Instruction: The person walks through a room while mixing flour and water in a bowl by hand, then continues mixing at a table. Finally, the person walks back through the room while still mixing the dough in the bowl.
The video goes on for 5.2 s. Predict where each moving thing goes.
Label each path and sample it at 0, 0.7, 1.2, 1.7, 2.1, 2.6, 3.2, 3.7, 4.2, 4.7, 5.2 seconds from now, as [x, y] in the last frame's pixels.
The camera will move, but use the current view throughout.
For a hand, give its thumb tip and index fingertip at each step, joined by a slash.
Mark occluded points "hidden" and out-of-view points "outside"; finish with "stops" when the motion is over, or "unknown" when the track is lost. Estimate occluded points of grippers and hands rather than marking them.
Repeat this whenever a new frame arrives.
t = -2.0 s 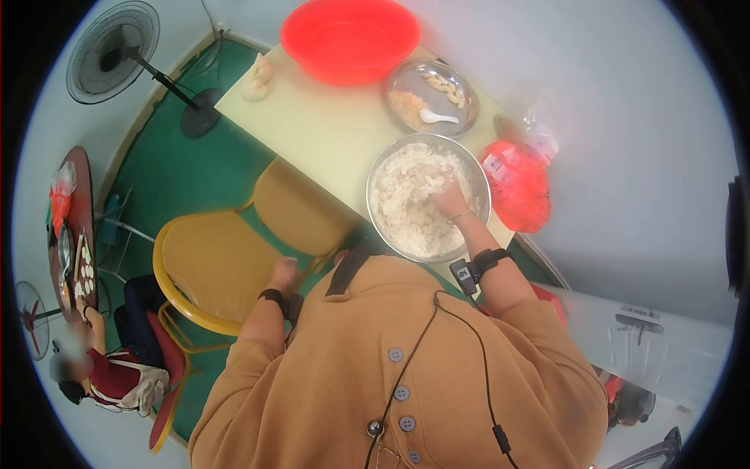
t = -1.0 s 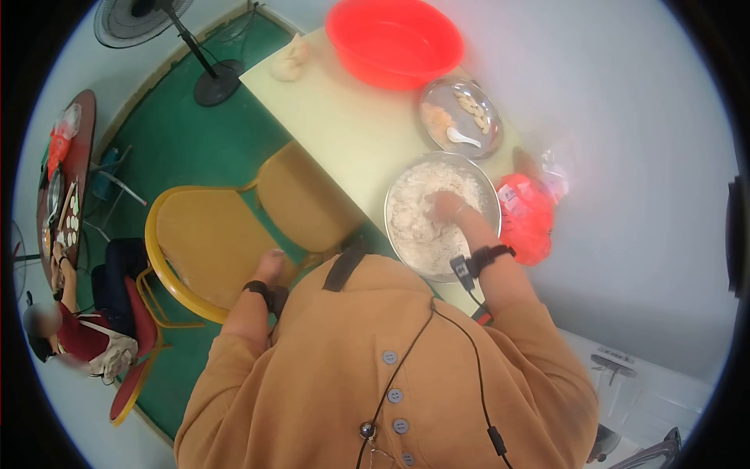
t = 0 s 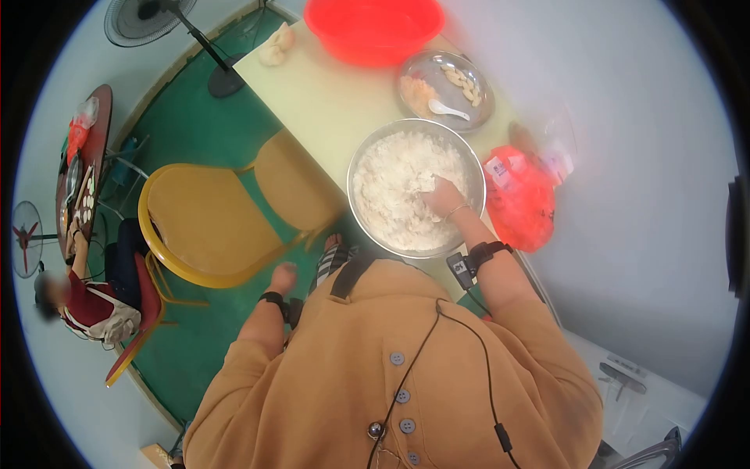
left hand: [294, 272]/[294, 265] [349, 181]/[347, 163] [352, 180]/[351, 162] [350, 179]/[350, 163] [349, 179]/[349, 164] [351, 178]/[352, 164] [352, 180]/[352, 165] [351, 178]/[354, 165] stops
right hand: [424, 200]/[430, 181] [384, 151]/[391, 138] [379, 201]/[379, 191] [420, 200]/[421, 175] [423, 185]/[433, 162] [412, 180]/[423, 151] [376, 166]/[382, 156] [406, 213]/[401, 192] [420, 174]/[419, 153] [377, 205]/[375, 179] [410, 177]/[425, 160]

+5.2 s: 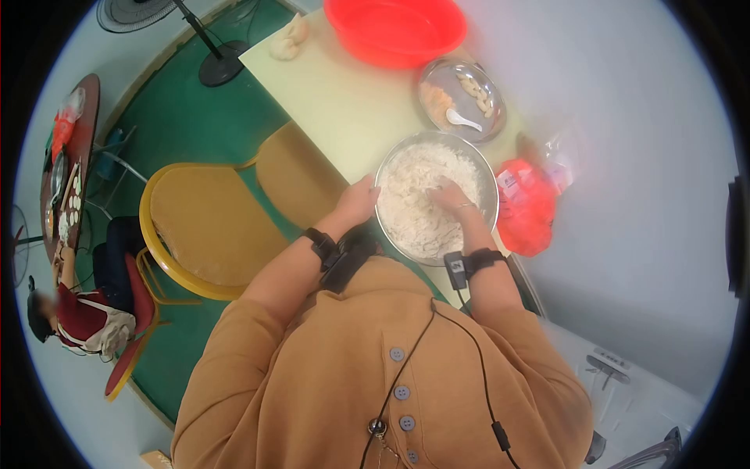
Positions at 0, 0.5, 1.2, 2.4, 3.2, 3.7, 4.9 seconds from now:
steel mixing bowl of flour dough: [437, 197] [437, 197] [438, 196] [438, 198] [434, 197] [445, 234] [455, 187]
left hand: [379, 189]/[377, 183] [378, 188]/[376, 176] [378, 188]/[379, 177] [380, 189]/[377, 178] [351, 200]/[351, 200] [495, 457]/[519, 438] [259, 404]/[255, 388]
right hand: [430, 190]/[442, 172] [416, 164]/[429, 150] [425, 223]/[424, 190] [398, 223]/[392, 204] [446, 207]/[456, 181] [441, 241]/[432, 210] [445, 175]/[463, 141]

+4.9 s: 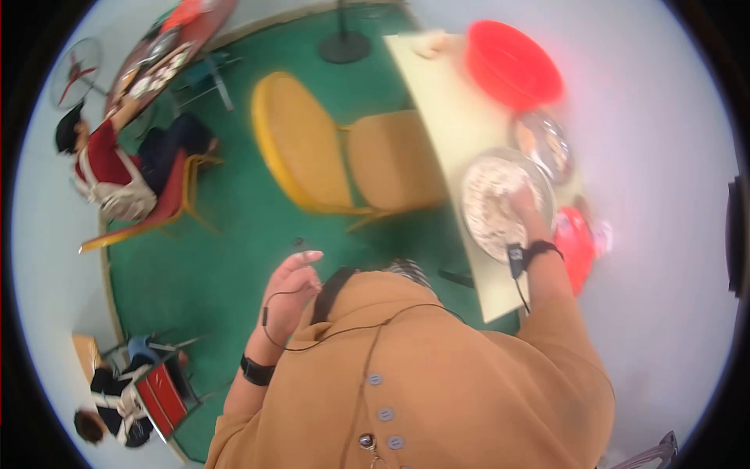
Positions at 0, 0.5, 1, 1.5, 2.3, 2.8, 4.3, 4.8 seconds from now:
steel mixing bowl of flour dough: [506, 205] [506, 205] [502, 205] [499, 196] hidden hidden [520, 195] [525, 204]
left hand: [313, 273]/[319, 255] [354, 253]/[357, 238] [366, 262]/[368, 247] [391, 257]/[394, 240] [297, 320]/[297, 301] [287, 346]/[286, 327] [332, 269]/[341, 253] [374, 262]/[376, 251]
right hand: [503, 193]/[522, 174] [478, 233]/[469, 220] [495, 195]/[489, 181] [514, 195]/[519, 182] [468, 182]/[473, 170] [474, 187]/[481, 178] [491, 185]/[492, 171] [527, 235]/[524, 207]

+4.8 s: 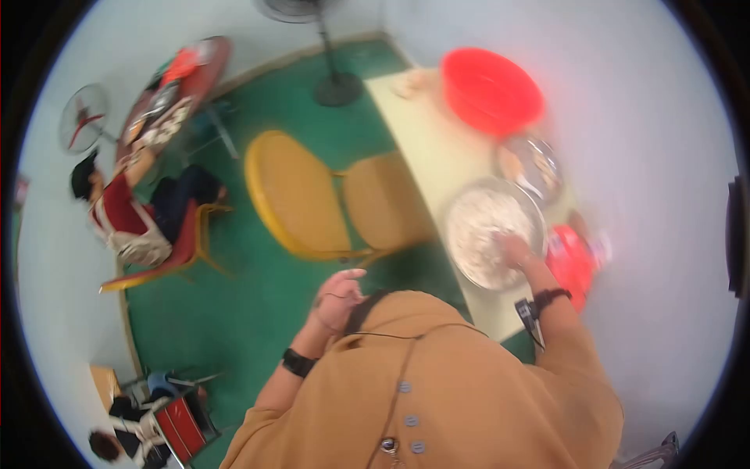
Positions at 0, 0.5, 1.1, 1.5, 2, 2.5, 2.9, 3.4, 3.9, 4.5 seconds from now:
steel mixing bowl of flour dough: [493, 233] [494, 231] [494, 230] [495, 229] [495, 227] [497, 226] [509, 231] [502, 221] [507, 223] [502, 227]
left hand: [359, 296]/[359, 288] [351, 288]/[354, 277] [344, 303]/[348, 292] [351, 298]/[355, 287] [341, 301]/[344, 290] [348, 295]/[352, 285] [372, 297]/[375, 283] [350, 314]/[353, 303] [355, 313]/[359, 301] [352, 317]/[353, 303]
right hand: [497, 260]/[492, 236] [489, 254]/[476, 233] [496, 223]/[503, 202] [501, 269]/[488, 255] [469, 237]/[462, 225] [503, 227]/[507, 211] [512, 276]/[502, 256] [494, 242]/[492, 221] [495, 223]/[497, 198] [510, 257]/[507, 231]

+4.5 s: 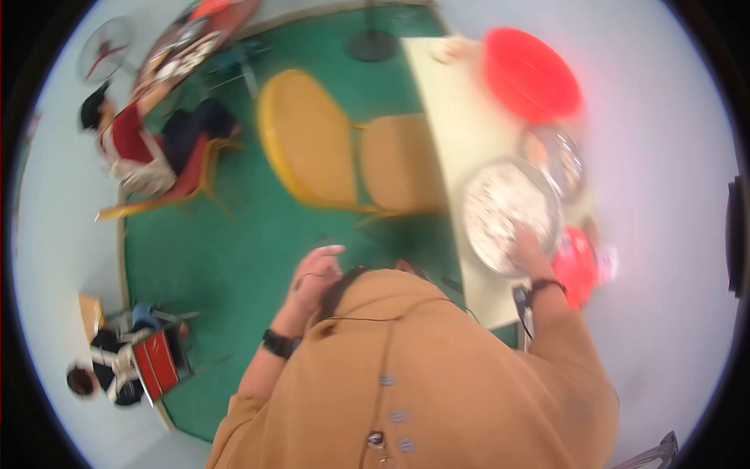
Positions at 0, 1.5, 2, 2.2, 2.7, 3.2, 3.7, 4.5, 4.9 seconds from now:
left hand: [334, 269]/[339, 255] [408, 231]/[412, 206] [419, 163]/[430, 167] [427, 154]/[435, 154] [423, 158]/[436, 156] [422, 165]/[434, 161] [425, 167]/[437, 164] [449, 198]/[459, 191] [479, 224]/[488, 217]
right hand: [512, 249]/[516, 222] [510, 233]/[518, 219] [484, 215]/[499, 199] [485, 212]/[495, 193] [517, 221]/[539, 221] [505, 240]/[523, 241] [507, 221]/[519, 228] [495, 244]/[504, 239] [489, 248]/[497, 234]

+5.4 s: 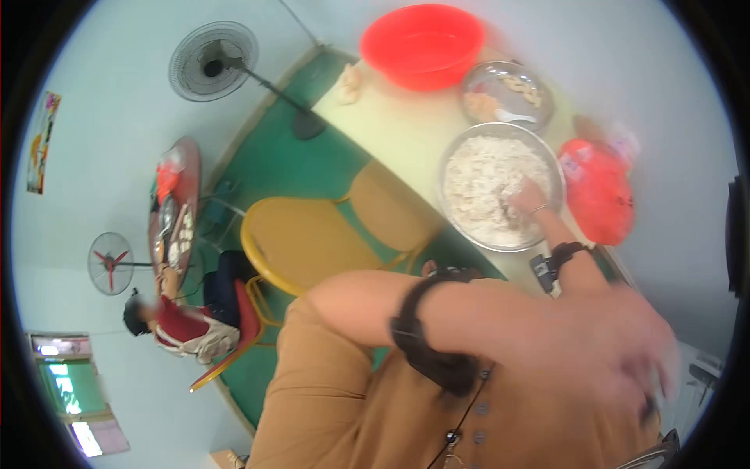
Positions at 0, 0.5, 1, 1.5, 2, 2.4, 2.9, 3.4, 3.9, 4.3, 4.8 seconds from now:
right hand: [509, 198]/[518, 180] [522, 210]/[528, 195] [503, 202]/[516, 181] [504, 229]/[499, 207] [507, 233]/[506, 209] [507, 233]/[506, 207] [506, 232]/[504, 204] [512, 215]/[512, 191] [522, 209]/[521, 182] [517, 170]/[514, 154] [515, 208]/[533, 209]

